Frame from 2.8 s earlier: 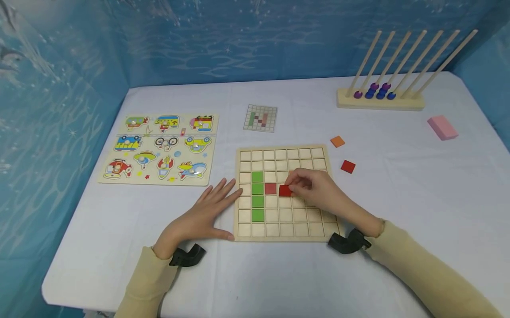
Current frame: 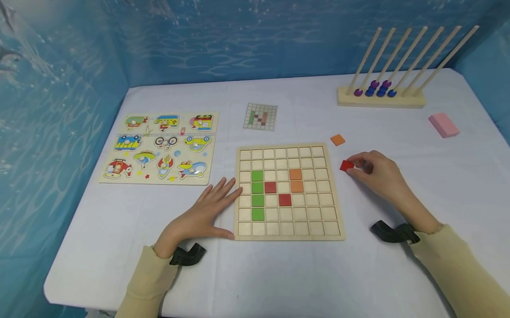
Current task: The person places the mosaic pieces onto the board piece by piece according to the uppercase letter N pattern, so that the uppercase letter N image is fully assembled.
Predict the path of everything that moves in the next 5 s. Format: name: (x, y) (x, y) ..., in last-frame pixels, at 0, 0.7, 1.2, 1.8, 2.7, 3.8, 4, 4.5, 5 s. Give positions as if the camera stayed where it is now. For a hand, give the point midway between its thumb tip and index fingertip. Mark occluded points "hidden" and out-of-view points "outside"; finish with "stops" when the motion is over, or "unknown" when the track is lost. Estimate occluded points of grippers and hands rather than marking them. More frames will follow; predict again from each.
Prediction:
red square mosaic tile: (347, 165) (347, 169) (343, 173) (305, 201) (301, 214) stops
right hand: (357, 167) (357, 168) (354, 170) (318, 198) (311, 210) (351, 146) (349, 141) (340, 140) (343, 143)

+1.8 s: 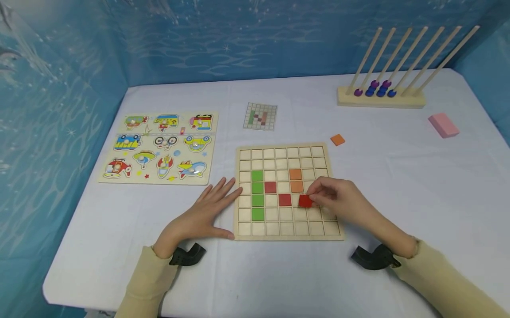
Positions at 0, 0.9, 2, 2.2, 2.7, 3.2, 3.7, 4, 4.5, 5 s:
red square mosaic tile: (305, 201) (300, 214) stops
orange square mosaic tile: (337, 140) (337, 140) (337, 140) (337, 140) (335, 140) (332, 143) (336, 153) (335, 163) (303, 195) (299, 198)
right hand: (318, 198) (311, 210) (351, 146) (349, 142) (340, 140) (343, 143) (351, 153) (348, 163) (315, 193) (310, 196)

